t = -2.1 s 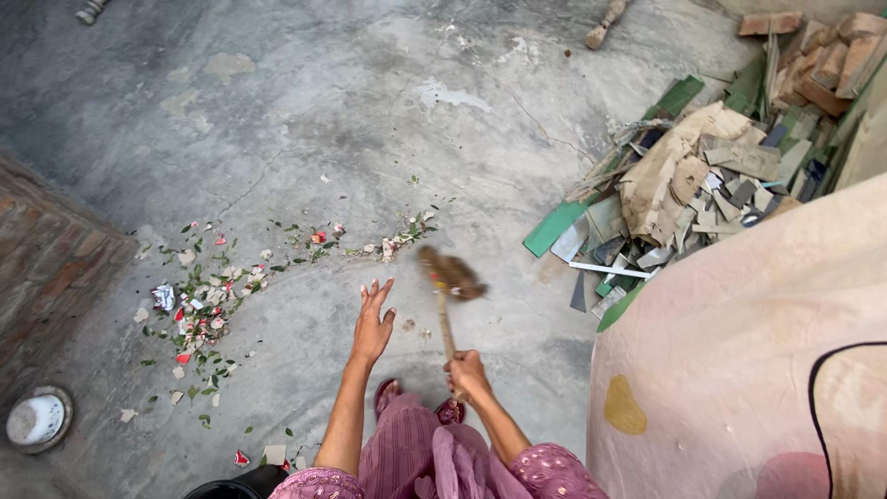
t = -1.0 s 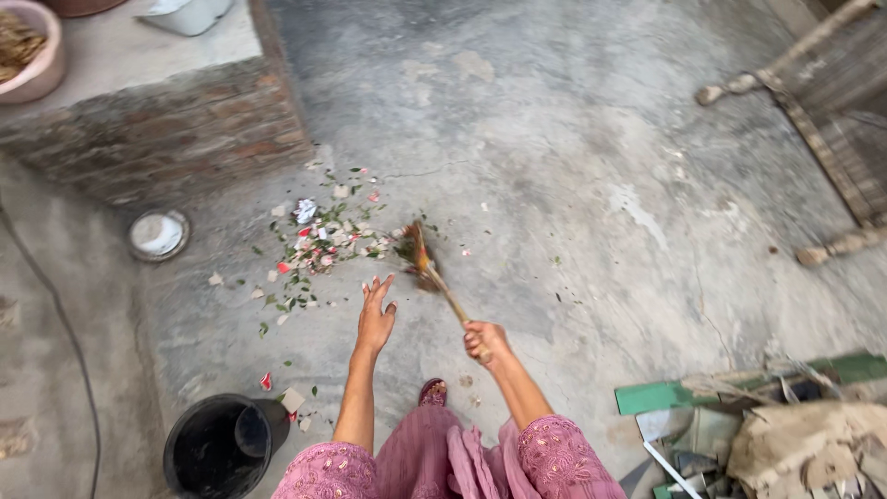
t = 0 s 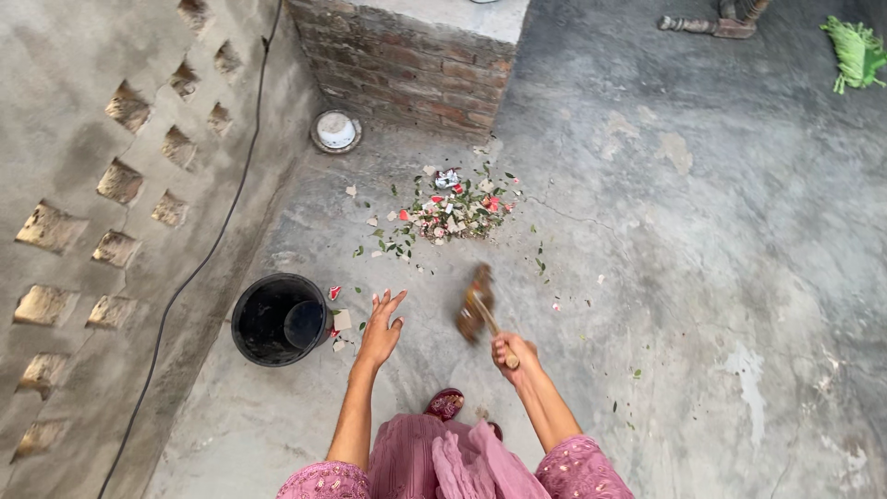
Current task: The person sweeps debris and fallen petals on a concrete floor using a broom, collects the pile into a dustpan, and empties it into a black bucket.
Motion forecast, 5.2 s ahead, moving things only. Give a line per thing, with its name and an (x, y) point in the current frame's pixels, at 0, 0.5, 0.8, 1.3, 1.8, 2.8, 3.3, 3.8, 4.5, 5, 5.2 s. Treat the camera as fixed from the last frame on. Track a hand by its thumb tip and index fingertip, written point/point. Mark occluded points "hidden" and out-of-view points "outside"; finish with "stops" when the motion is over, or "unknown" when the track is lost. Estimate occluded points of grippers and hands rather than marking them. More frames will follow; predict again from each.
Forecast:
straw broom with wooden handle: (484, 312) (527, 310) (579, 359) (434, 267) (526, 335) outside (574, 389) (685, 462) (555, 381) outside outside
left hand: (401, 320)/(405, 291) (371, 316)/(372, 285) (355, 315)/(352, 285) (374, 301)/(374, 270) (467, 284)/(478, 256) (577, 346)/(601, 338) (558, 335)/(579, 325) (544, 332)/(563, 321) (515, 330)/(535, 321) (487, 337)/(507, 332) (474, 345)/(494, 341)
right hand: (502, 340)/(503, 340) (582, 392)/(595, 402) (592, 384)/(595, 387) (479, 322)/(477, 323) (571, 441)/(578, 420) outside (569, 462)/(562, 459) outside (538, 498)/(542, 485) outside outside

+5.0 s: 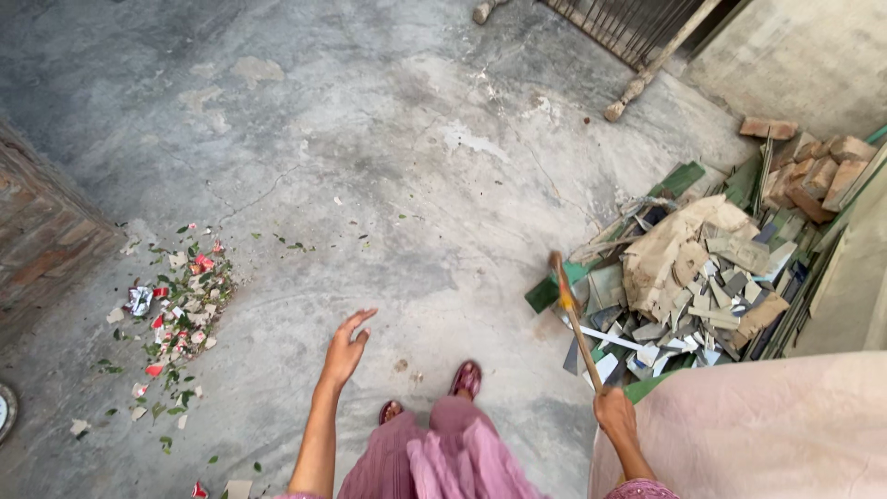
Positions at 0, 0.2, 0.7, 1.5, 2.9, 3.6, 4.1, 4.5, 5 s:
straw broom with wooden handle: (574, 322) (562, 346) (578, 378) (504, 305) (449, 330) (514, 227) (579, 234) (425, 259) (546, 192)
left hand: (368, 330)/(374, 308) (369, 347)/(376, 325) (399, 335)/(406, 314) (366, 333)/(370, 310) (369, 350)/(354, 322) (402, 280)/(395, 250) (413, 280)/(405, 252) (435, 275)/(424, 248) (439, 257)/(430, 228)
right hand: (592, 392)/(592, 386) (578, 403)/(579, 405) (619, 468)/(617, 460) (567, 388)/(561, 378) (509, 336)/(517, 339) (584, 282)/(579, 274) (587, 255)/(594, 263) (503, 284)/(493, 283) (617, 249)/(609, 239)

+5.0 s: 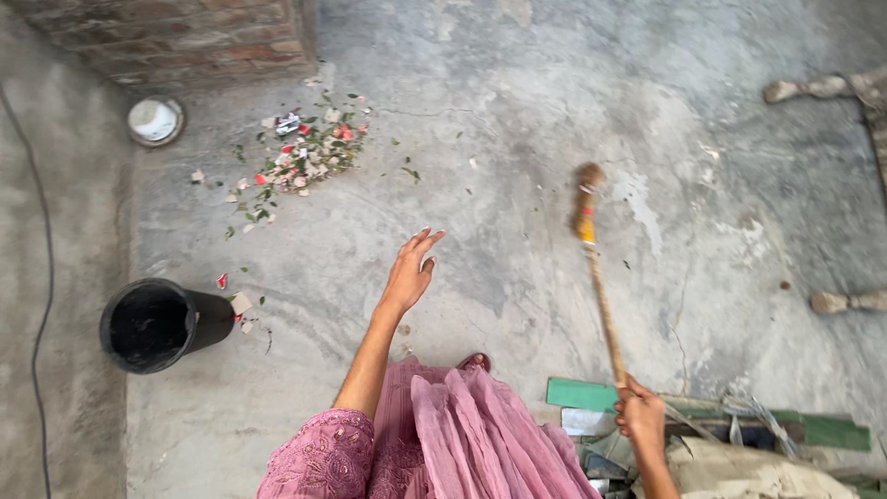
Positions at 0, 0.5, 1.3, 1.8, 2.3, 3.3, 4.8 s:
straw broom with wooden handle: (597, 280) (593, 288) (548, 287) (540, 300) (597, 250) (524, 241) (590, 254)
left hand: (432, 262)/(443, 232) (464, 248)/(477, 220) (430, 256)/(440, 230) (452, 247)/(464, 222) (484, 235)/(498, 211) (491, 254)/(498, 226) (496, 244)/(502, 216)
right hand: (618, 386)/(621, 371) (588, 327)/(584, 340) (566, 397)/(566, 384) (545, 356)/(540, 363) (629, 349)/(627, 342) (563, 300)/(558, 302) (657, 330)/(653, 324)

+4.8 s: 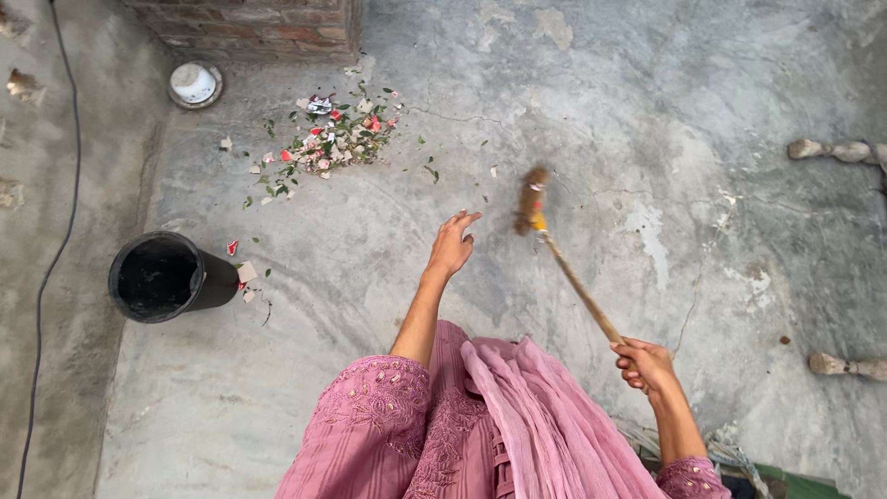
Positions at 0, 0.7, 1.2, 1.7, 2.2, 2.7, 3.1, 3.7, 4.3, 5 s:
straw broom with wooden handle: (563, 263) (727, 328) (788, 331) (680, 302) (791, 318) (753, 237) (610, 210) (703, 163) (504, 165) (697, 270)
left hand: (469, 240)/(479, 214) (536, 238)/(552, 215) (566, 243)/(587, 224) (575, 237)/(594, 218) (580, 237)/(598, 220) (583, 242)/(597, 220) (576, 243)/(584, 222) (546, 264)/(545, 239) (523, 291)/(516, 264) (518, 229)/(527, 203)
right hand: (613, 347)/(612, 341) (720, 412)/(728, 410) (754, 393)/(755, 395) (711, 398)/(707, 394) (786, 374)/(780, 384) (730, 277)/(725, 282) (656, 277)/(647, 271) (711, 201)/(707, 207) (557, 200)/(556, 203) (703, 353)/(699, 351)

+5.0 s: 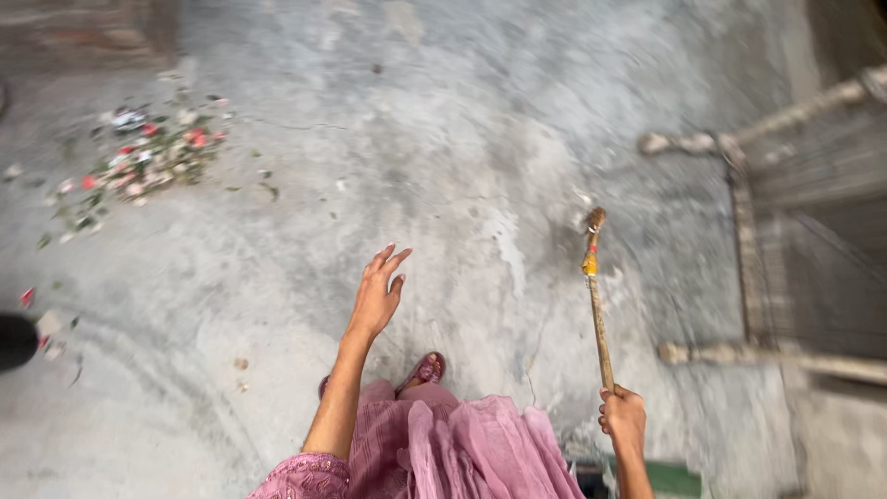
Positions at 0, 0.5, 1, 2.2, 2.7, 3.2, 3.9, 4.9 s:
straw broom with wooden handle: (596, 302) (576, 354) (407, 267) (330, 297) (489, 285) (540, 277) (399, 208) (374, 226)
left hand: (401, 280)/(409, 250) (438, 281)/(452, 255) (388, 316)/(388, 290) (287, 367)/(278, 340) (311, 342)/(309, 314) (318, 342)/(315, 314) (344, 301)/(339, 275) (337, 256)/(328, 229)
right hand: (603, 391)/(600, 388) (566, 384)/(564, 391) (461, 320)/(457, 320) (399, 328)/(405, 330) (551, 363)/(545, 344) (528, 294)/(531, 294) (475, 282)/(466, 265) (405, 255)/(412, 258)

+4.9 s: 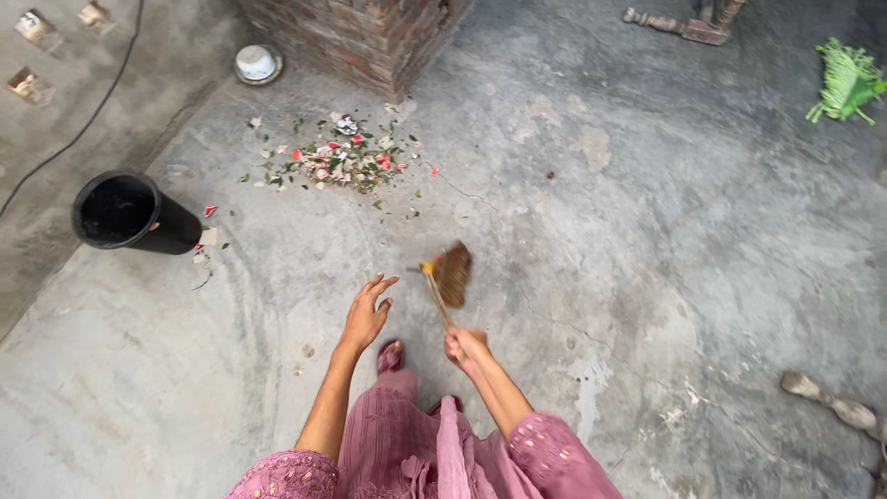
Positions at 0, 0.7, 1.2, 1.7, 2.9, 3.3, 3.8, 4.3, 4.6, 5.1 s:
straw broom with wooden handle: (438, 291) (543, 235) (439, 210) (555, 145) (596, 130) (657, 192) (495, 160) (616, 197) (580, 192) (491, 107)
left hand: (389, 302)/(396, 277) (403, 221)/(410, 199) (417, 184)/(424, 162) (456, 151)/(464, 130) (491, 132)/(496, 112) (485, 138)/(490, 119) (483, 142)/(490, 123) (481, 137)/(489, 119) (460, 131)/(467, 113) (440, 126)/(443, 109)
right hand: (449, 330)/(453, 336) (557, 295)/(559, 295) (474, 257)/(475, 255) (584, 207)/(586, 201) (652, 197)/(646, 195) (648, 219)/(647, 225) (518, 203)/(517, 204) (614, 247)/(611, 246) (568, 215)/(563, 218) (535, 170)/(535, 166)

